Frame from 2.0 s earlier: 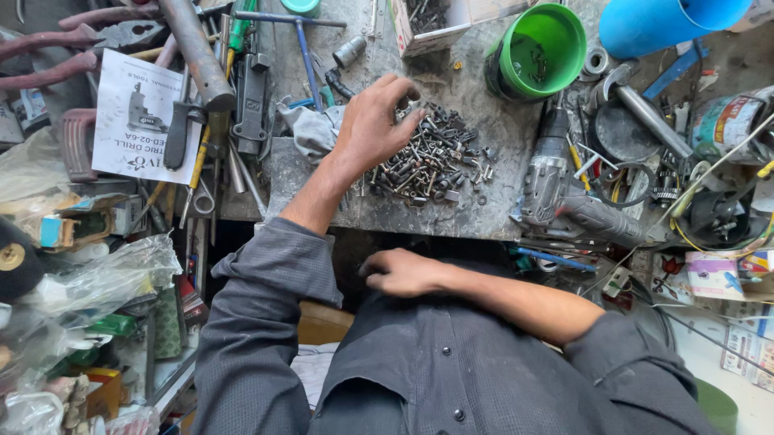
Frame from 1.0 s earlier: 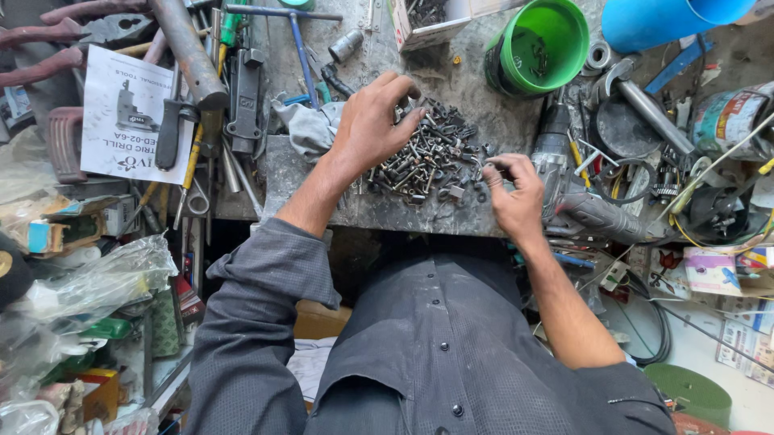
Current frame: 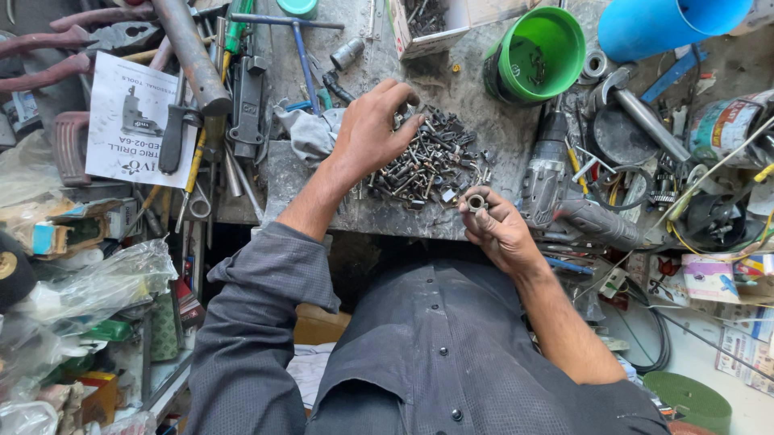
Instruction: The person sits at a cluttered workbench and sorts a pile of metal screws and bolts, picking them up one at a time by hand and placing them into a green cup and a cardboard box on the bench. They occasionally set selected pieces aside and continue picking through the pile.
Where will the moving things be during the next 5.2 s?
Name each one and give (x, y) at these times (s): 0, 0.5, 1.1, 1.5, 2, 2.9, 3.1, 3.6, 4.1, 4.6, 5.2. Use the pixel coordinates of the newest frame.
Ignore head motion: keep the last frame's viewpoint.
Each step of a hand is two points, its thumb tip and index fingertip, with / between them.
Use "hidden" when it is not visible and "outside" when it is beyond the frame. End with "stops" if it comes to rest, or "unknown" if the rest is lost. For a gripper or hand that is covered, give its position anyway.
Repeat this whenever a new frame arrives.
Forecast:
short metal bushing: (475, 202) (487, 228) (491, 226) (496, 225) (637, 144) (762, 10) (630, 142) (503, 254) (453, 256) stops
left hand: (422, 119)/(412, 105) (423, 126)/(414, 106) (437, 130)/(428, 111) (440, 135)/(432, 115) (436, 144)/(425, 124) (406, 138)/(398, 117) (418, 140)/(410, 119) (414, 153)/(406, 133) (417, 153)/(411, 131) (419, 154)/(413, 132) (413, 154)/(404, 131)
right hand: (483, 213)/(468, 197) (500, 231)/(475, 229) (494, 237)/(491, 219) (489, 239)/(501, 216) (624, 150)/(635, 142) outside/(762, 12) (672, 155)/(633, 157) (535, 263)/(507, 259) (443, 273)/(461, 261) (437, 271)/(461, 242) (434, 267)/(457, 239)

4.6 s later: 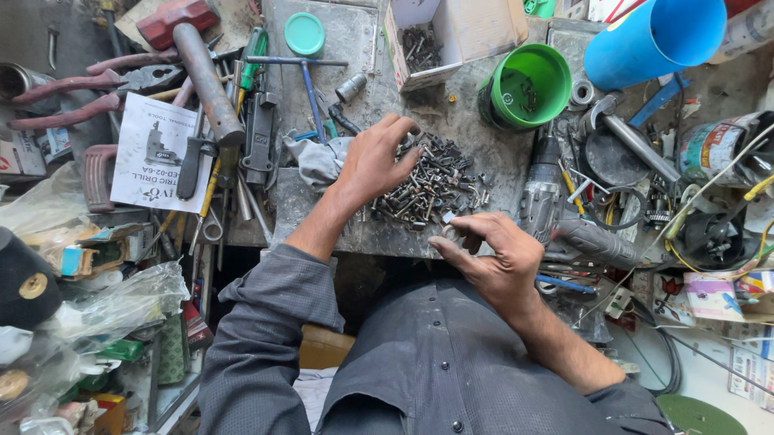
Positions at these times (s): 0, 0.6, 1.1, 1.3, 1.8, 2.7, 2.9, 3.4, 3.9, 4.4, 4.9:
short metal bushing: (449, 231) (449, 228) (454, 135) (440, 88) hidden hidden hidden hidden hidden hidden hidden
left hand: (420, 150)/(414, 132) (413, 149)/(406, 131) (404, 159)/(396, 137) (397, 158)/(389, 136) (412, 148)/(404, 128) (413, 155)/(407, 137) (410, 155)/(403, 138) (397, 162)/(387, 144) (382, 170)/(374, 151) (377, 173)/(370, 153) (371, 177)/(362, 156)
right hand: (436, 244)/(455, 218) (433, 239)/(452, 214) (448, 147)/(445, 124) (438, 101)/(435, 77) (460, 108)/(463, 82) (454, 221)/(456, 210) (483, 216)/(466, 209) (423, 239)/(426, 231) (439, 237)/(434, 236) (396, 251)/(396, 236) (376, 296)/(376, 282)

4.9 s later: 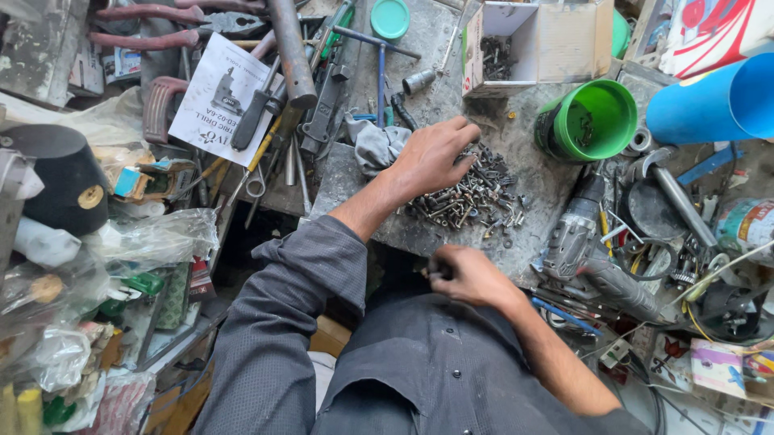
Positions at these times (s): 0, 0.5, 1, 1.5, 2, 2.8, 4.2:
left hand: (472, 160)/(469, 137) (508, 159)/(507, 135) (493, 160)/(492, 138) (495, 159)/(493, 136) (516, 154)/(515, 134) (527, 152)/(527, 133) (555, 112)/(559, 88)
right hand: (435, 282)/(435, 268) (414, 301)/(396, 275) (459, 242)/(460, 234) (458, 231)/(460, 222) (512, 234)/(505, 233) (607, 197)/(589, 208) (664, 115)/(685, 98)

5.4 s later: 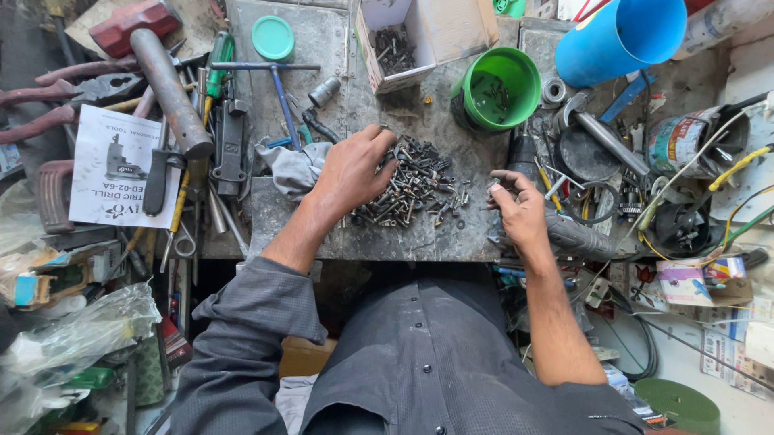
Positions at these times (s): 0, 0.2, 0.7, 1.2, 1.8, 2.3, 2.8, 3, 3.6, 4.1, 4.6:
small steel screw: hidden hidden hidden hidden hidden hidden (430, 206) (449, 203) (492, 145) hidden hidden
left hand: (395, 164)/(388, 145) (394, 166)/(389, 145) (394, 169)/(389, 149) (389, 177)/(381, 160) (391, 175)/(384, 155) (387, 176)/(380, 158) (388, 177)/(381, 160) (389, 175)/(381, 158) (387, 173)/(380, 156) (386, 168)/(379, 150) (390, 173)/(383, 156)
right hand: (492, 186)/(489, 173) (474, 225)/(474, 211) (398, 266)/(397, 249) (452, 228)/(457, 217) (394, 252)/(398, 242) (443, 218)/(444, 216) (430, 216)/(429, 207) (448, 210)/(445, 210) (498, 142)/(490, 144) (486, 140)/(488, 128) (451, 210)/(450, 201)

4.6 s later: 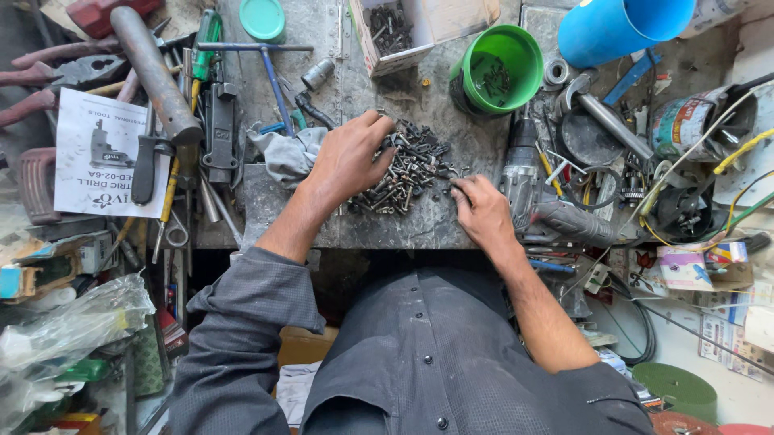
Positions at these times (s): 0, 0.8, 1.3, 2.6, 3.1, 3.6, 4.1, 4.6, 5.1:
thin silver screw: hidden hidden hidden (454, 186) (454, 186) (454, 186) (448, 200) (463, 208) hidden
left hand: (393, 152)/(385, 133) (385, 154)/(378, 134) (382, 152)/(375, 132) (383, 154)/(376, 134) (382, 158)/(374, 138) (382, 157)/(373, 139) (380, 162)/(371, 144) (380, 160)/(373, 142) (385, 160)/(376, 139)
right hand: (456, 192)/(455, 182) (455, 65)/(462, 42) (446, 192)/(445, 180) (490, 176)/(492, 165) (480, 181)/(477, 168) (476, 181)/(477, 171) (454, 203)/(459, 194) (462, 215)/(468, 212) (417, 246)/(429, 239)

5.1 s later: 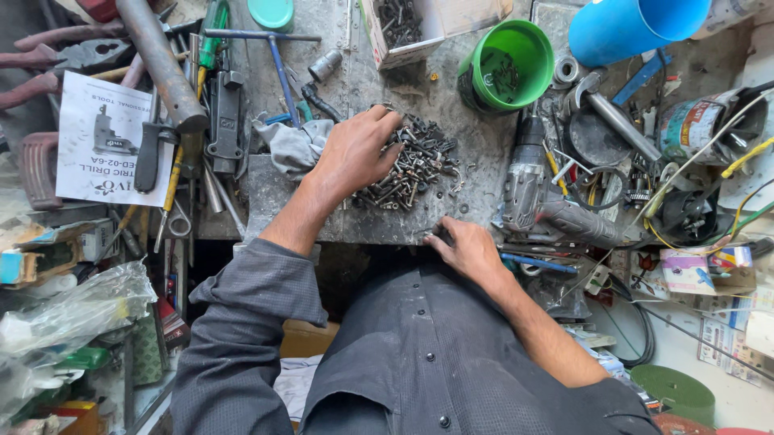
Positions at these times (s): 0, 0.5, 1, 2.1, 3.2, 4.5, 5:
right hand: (427, 239)/(439, 232) (463, 183)/(467, 182) (452, 183)/(461, 179) (452, 147)/(459, 139) (457, 169)/(462, 153) (379, 241)/(371, 220) (473, 154)/(483, 147)

